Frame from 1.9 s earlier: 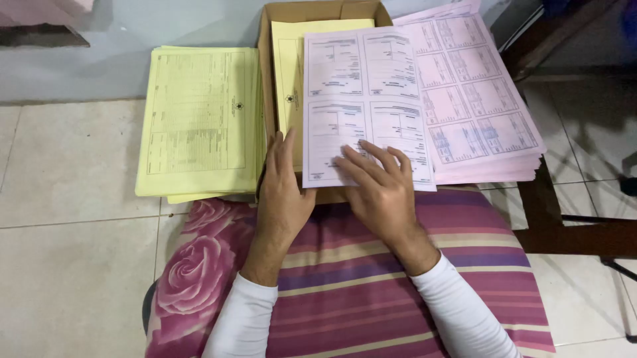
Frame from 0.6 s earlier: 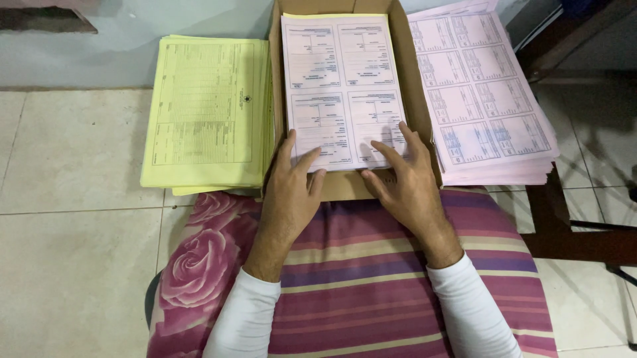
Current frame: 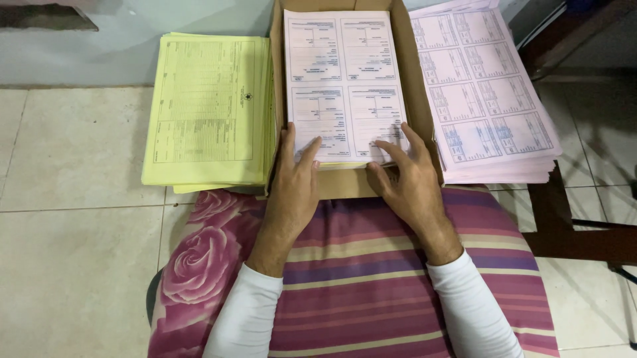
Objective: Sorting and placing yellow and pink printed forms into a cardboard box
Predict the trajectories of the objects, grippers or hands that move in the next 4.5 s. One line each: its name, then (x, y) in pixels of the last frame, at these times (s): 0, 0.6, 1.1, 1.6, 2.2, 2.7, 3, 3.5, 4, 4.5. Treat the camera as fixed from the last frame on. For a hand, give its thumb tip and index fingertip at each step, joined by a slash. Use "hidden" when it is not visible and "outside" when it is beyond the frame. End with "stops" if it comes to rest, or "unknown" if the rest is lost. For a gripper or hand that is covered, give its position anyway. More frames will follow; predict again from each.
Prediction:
yellow form with emblem: (207, 106) (207, 106) (202, 105) (202, 104) (310, 104) (345, 99) (342, 99) (341, 88) (341, 85) (347, 84)
left hand: (316, 162)/(320, 138) (258, 152)/(204, 117) (258, 154)/(217, 125) (201, 156)/(195, 124) (358, 166)/(365, 153) (344, 179)/(335, 144) (351, 184)/(322, 136) (328, 169)/(317, 131) (316, 165)/(318, 142) (316, 166)/(318, 143)
right hand: (371, 165)/(376, 142) (369, 168)/(373, 146) (368, 165)/(372, 143) (366, 166)/(370, 143) (376, 167)/(388, 133) (418, 144)/(413, 132) (406, 147)/(399, 126) (373, 166)/(384, 135) (379, 160)/(382, 134) (449, 156)/(473, 119)

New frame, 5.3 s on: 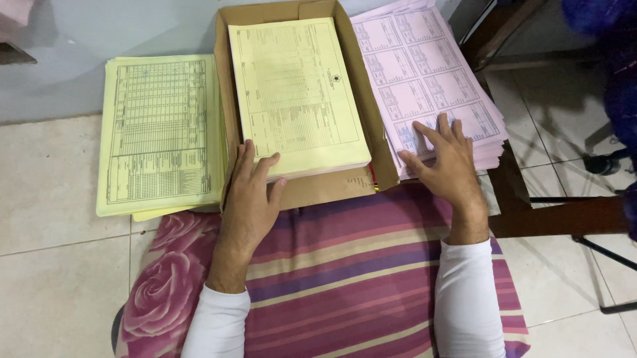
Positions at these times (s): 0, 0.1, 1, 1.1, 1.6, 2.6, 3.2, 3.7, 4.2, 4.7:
pink form with eight panels: (423, 79) (423, 79) (425, 78) (424, 79) (368, 75) (301, 110) (301, 95) (295, 98) stops
left hand: (283, 180)/(277, 155) (283, 180)/(277, 155) (284, 180)/(277, 155) (283, 180)/(277, 156) (287, 178)/(269, 140) (310, 195)/(286, 154) (286, 178)/(283, 159) (259, 152)/(258, 128) (219, 182)/(169, 165) (186, 174)/(186, 161)
right hand: (401, 155)/(414, 124) (401, 154)/(415, 124) (424, 146)/(425, 122) (441, 145)/(433, 122) (380, 146)/(371, 135) (324, 189)/(330, 154) (333, 174)/(338, 144) (336, 169)/(337, 152) (328, 172)/(328, 153) (336, 169)/(335, 150)

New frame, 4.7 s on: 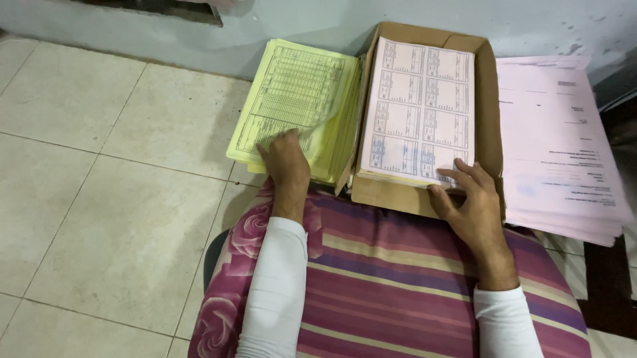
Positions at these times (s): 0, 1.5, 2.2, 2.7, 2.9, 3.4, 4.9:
yellow form with dense grid table: (291, 102) (459, 113) (468, 110) (481, 110) stops
pink form with sparse text: (549, 134) (549, 134) (549, 134) (549, 134) (549, 134) (549, 134) (499, 109)
left hand: (293, 146)/(296, 135) (420, 192)/(408, 153) (408, 180)/(407, 150) (405, 177)/(402, 150) (406, 180)/(400, 152) (403, 181)/(399, 153) (407, 181)/(395, 138)
right hand: (435, 190)/(442, 171) (438, 191)/(457, 159) (443, 191)/(454, 166) (505, 179)/(511, 159) (534, 188)/(572, 165) (518, 193)/(544, 171) (472, 181)/(466, 157)

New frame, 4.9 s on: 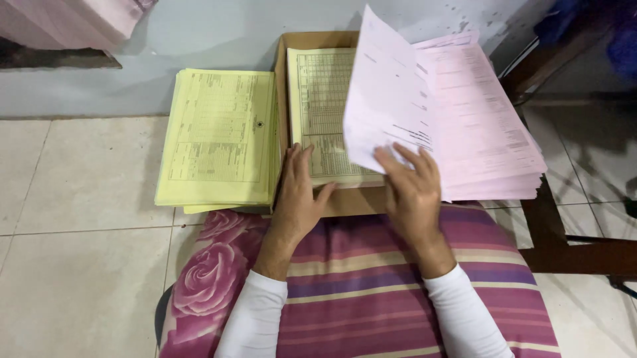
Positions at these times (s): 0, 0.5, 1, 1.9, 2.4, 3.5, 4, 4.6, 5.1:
pink form with sparse text: (390, 99) (343, 120) (343, 119) (339, 114) stops
left hand: (335, 183)/(312, 146) (335, 190)/(307, 139) (340, 195)/(322, 159) (334, 186)/(318, 159) (335, 186)/(320, 161) (364, 224)/(359, 191) (360, 212)/(359, 182) (355, 143)/(365, 124) (359, 113)/(339, 87)
right hand: (389, 169)/(376, 149) (341, 197)/(346, 151) (359, 198)/(377, 144) (364, 185)/(374, 153) (356, 190)/(358, 167) (316, 92)/(326, 82) (330, 135)/(339, 118) (355, 180)/(357, 157) (342, 201)/(354, 163)

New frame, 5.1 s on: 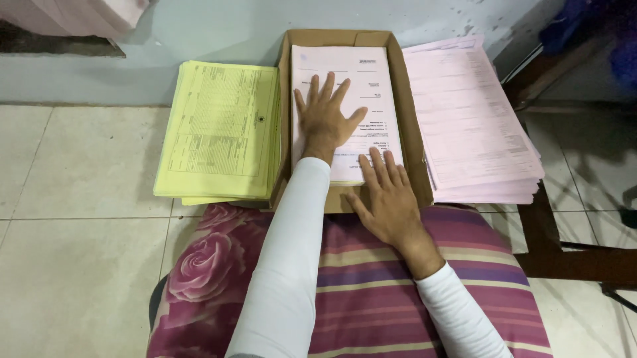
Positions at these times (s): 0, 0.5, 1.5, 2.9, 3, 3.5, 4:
yellow form with emblem: (218, 127) (218, 127) (229, 124) (343, 123) (343, 124) (346, 117) (347, 113)
left hand: (367, 107)/(347, 82) (350, 85)/(333, 74) (234, 168)/(232, 143) (352, 205)/(339, 154) (344, 201)/(328, 153) (337, 186)/(328, 153) (338, 180)/(328, 152)
right hand: (347, 194)/(360, 157) (352, 208)/(367, 164) (363, 205)/(379, 162) (379, 191)/(396, 161) (382, 191)/(393, 162) (382, 185)/(387, 169) (381, 183)/(392, 162)

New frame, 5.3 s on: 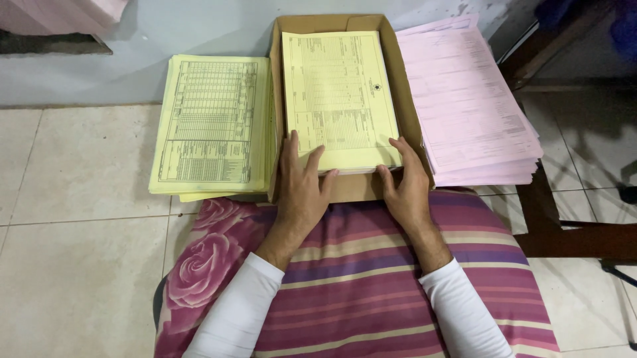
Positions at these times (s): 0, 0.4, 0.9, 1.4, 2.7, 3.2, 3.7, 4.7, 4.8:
pink form with faint print: (462, 96) (462, 96) (462, 96) (462, 96) (466, 93) (469, 93) (459, 95) (337, 99) (336, 98)
left hand: (337, 169)/(321, 147) (338, 171)/(322, 147) (335, 170)/(324, 145) (334, 171)/(322, 146) (333, 170)/(319, 145) (333, 170)/(319, 144) (335, 169)/(320, 144) (337, 175)/(317, 145) (344, 180)/(319, 146)
right hand: (380, 166)/(391, 139) (374, 168)/(387, 143) (375, 169)/(382, 149) (376, 168)/(383, 144) (455, 156)/(468, 137) (482, 158)/(483, 144) (488, 150)/(499, 152) (348, 188)/(357, 157) (352, 183)/(364, 153)

